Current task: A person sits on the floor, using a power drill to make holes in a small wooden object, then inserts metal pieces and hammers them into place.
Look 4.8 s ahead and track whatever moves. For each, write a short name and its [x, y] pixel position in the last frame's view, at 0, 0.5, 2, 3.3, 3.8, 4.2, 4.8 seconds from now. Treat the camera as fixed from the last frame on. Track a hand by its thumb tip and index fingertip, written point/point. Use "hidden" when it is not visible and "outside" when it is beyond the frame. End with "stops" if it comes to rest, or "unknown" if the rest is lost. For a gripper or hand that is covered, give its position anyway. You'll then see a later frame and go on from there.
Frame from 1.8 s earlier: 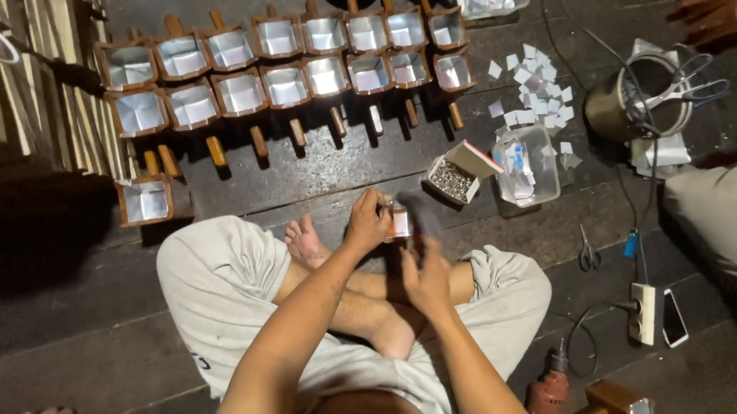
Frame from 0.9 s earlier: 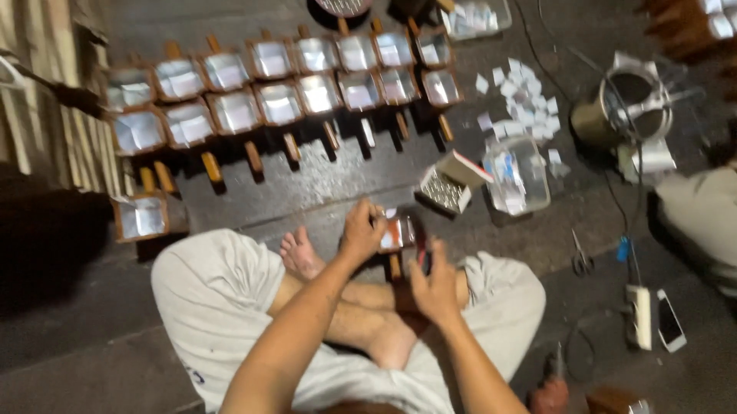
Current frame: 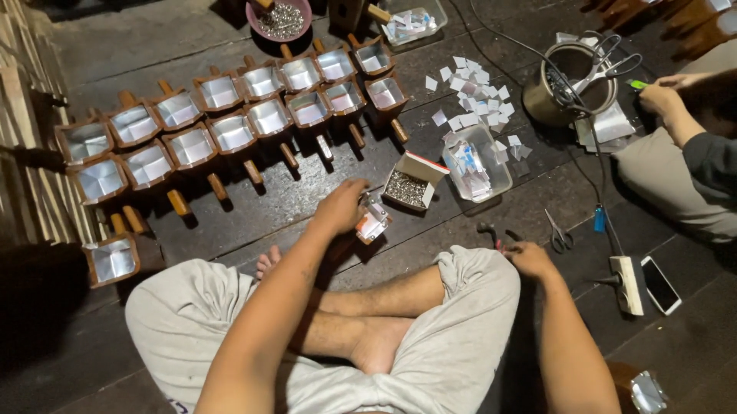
red corded power drill: [521, 371] [521, 371] [521, 371] [521, 371] [521, 371] [548, 385] [576, 382]
metal-lined wooden holder with handle: [370, 221] [364, 235] [359, 247] stops
left hand: [365, 212]/[370, 188] [364, 224]/[369, 215] [354, 243]/[344, 210] [361, 234]/[363, 222] [362, 235]/[365, 223] [364, 235]/[366, 227] [358, 235]/[361, 224]
right hand: [501, 251]/[506, 246] [469, 186]/[467, 180] [381, 222]/[385, 214] [369, 234]/[371, 227] [390, 244]/[400, 218] [541, 396]/[563, 404] [571, 367]/[570, 349]

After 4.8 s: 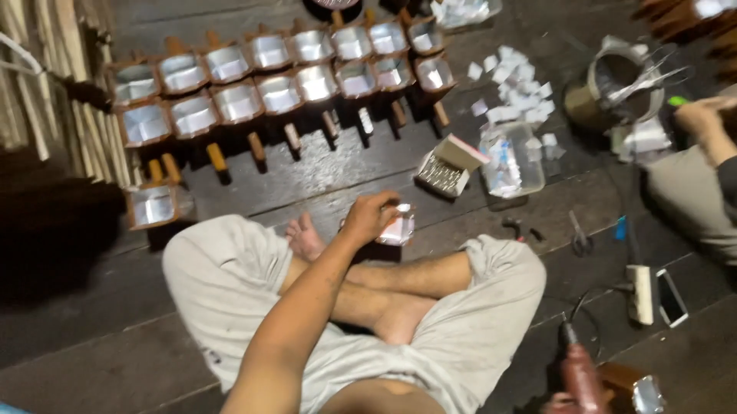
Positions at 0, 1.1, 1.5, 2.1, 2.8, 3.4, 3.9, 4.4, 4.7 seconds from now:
red corded power drill: [582, 377] [490, 218] [461, 206] [458, 203] [440, 195] [446, 196] [486, 200] [477, 205] [466, 204]
right hand: [576, 363]/[575, 346] [515, 255]/[540, 201] [486, 239]/[501, 183] [484, 237]/[499, 181] [469, 232]/[471, 171] [473, 232]/[479, 174] [493, 236]/[506, 177] [482, 236]/[488, 181] [475, 236]/[480, 183]

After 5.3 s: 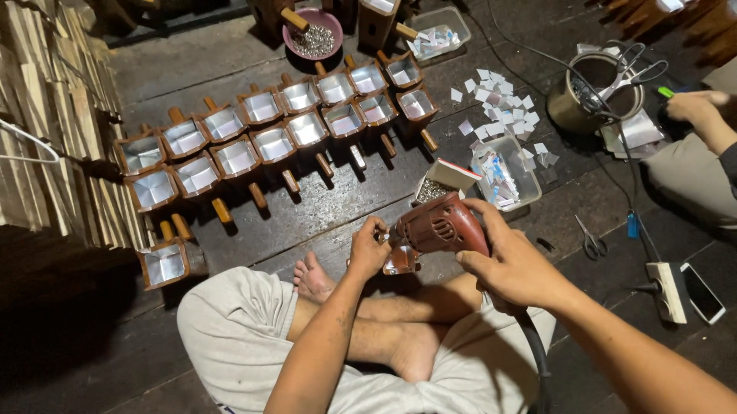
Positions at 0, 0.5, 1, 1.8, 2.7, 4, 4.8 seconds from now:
red corded power drill: [444, 228] [444, 228] [445, 226] [440, 224] [434, 225] [664, 294] [459, 215]
right hand: [465, 256]/[462, 204] [461, 257]/[457, 204] [465, 254]/[462, 205] [462, 252]/[459, 204] [454, 247]/[451, 201] [690, 343]/[660, 321] [480, 241]/[484, 193]

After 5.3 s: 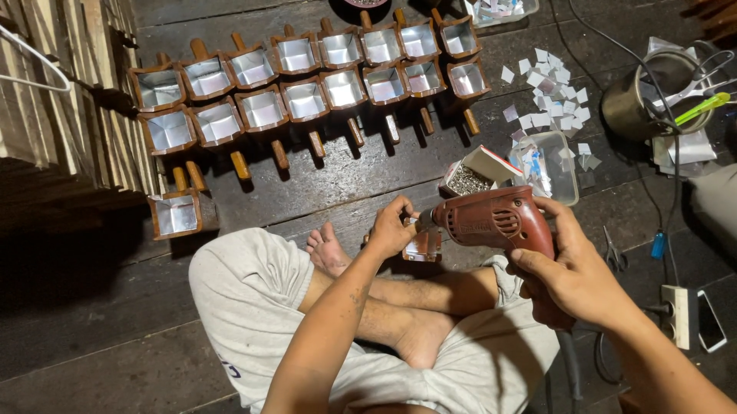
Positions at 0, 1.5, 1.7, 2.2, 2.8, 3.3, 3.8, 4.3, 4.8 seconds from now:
red corded power drill: [501, 221] [497, 222] [496, 221] [495, 224] [490, 222] [489, 220] [492, 219] [491, 219] [485, 222]
right hand: [521, 255]/[531, 202] [515, 256]/[526, 205] [515, 256]/[524, 204] [515, 259]/[526, 206] [512, 258]/[522, 206] [509, 253]/[519, 204] [513, 252]/[524, 202] [511, 251]/[521, 203] [501, 255]/[511, 202]

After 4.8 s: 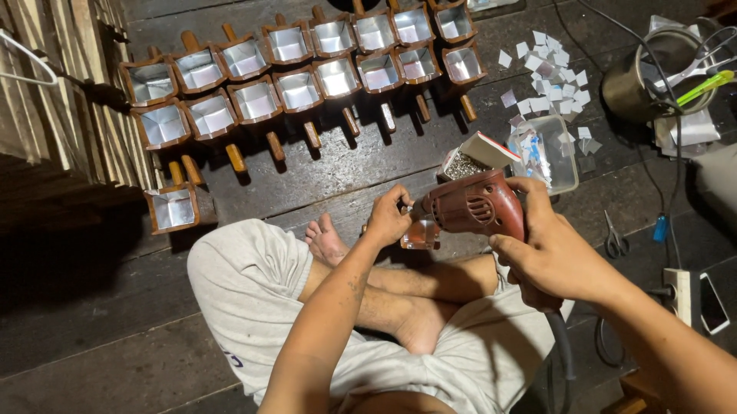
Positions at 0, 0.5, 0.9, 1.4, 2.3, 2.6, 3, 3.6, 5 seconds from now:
red corded power drill: [479, 207] [542, 219] [731, 338] [608, 373] hidden hidden hidden hidden hidden
right hand: [495, 239]/[505, 186] [552, 256]/[571, 191] outside/[714, 345] [600, 400]/[587, 382] [471, 173]/[464, 169] [465, 175]/[474, 174] [477, 170]/[478, 166] [458, 209]/[467, 208] [427, 209]/[429, 206]

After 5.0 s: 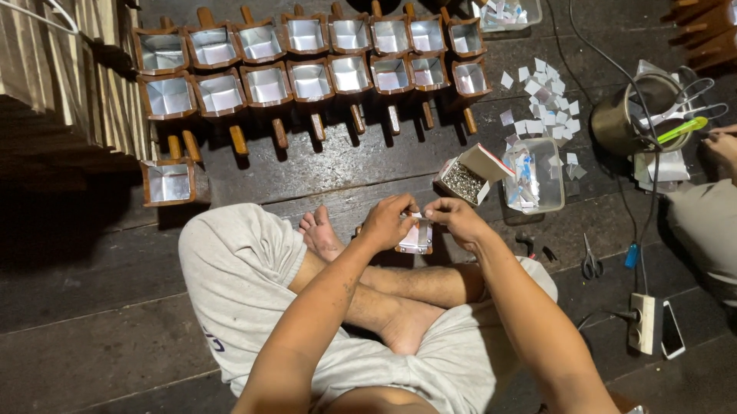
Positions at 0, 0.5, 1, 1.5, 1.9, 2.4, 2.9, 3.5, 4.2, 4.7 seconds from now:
small claw hammer with red handle: [530, 248] [530, 248] [530, 248] [530, 248] [572, 248] [444, 237] [443, 233] [457, 232] [461, 234] [464, 235]
metal-lined wooden holder with handle: [412, 233] [413, 235] [413, 234] [413, 236] [411, 233] [412, 236] [412, 235] [412, 234] [409, 218] [415, 218]
small folded metal strip: [417, 215] [415, 215] [416, 216] [418, 218] [415, 215] [412, 217] [410, 215] [414, 215] [411, 199] [418, 200]
left hand: [414, 220]/[413, 212] [414, 220]/[412, 212] [414, 221]/[410, 213] [415, 223]/[404, 220] [413, 221]/[400, 220] [411, 222]/[399, 220] [411, 219]/[400, 220] [411, 218]/[408, 216] [399, 204]/[398, 197] [406, 203]/[402, 196]
right hand: [423, 212]/[424, 210] [423, 213]/[423, 212] [422, 214]/[424, 210] [528, 269]/[542, 273] [566, 261]/[568, 258] [447, 263]/[444, 226] [445, 266]/[444, 226] [454, 259]/[458, 230] [464, 241]/[462, 235] [461, 181]/[457, 178]

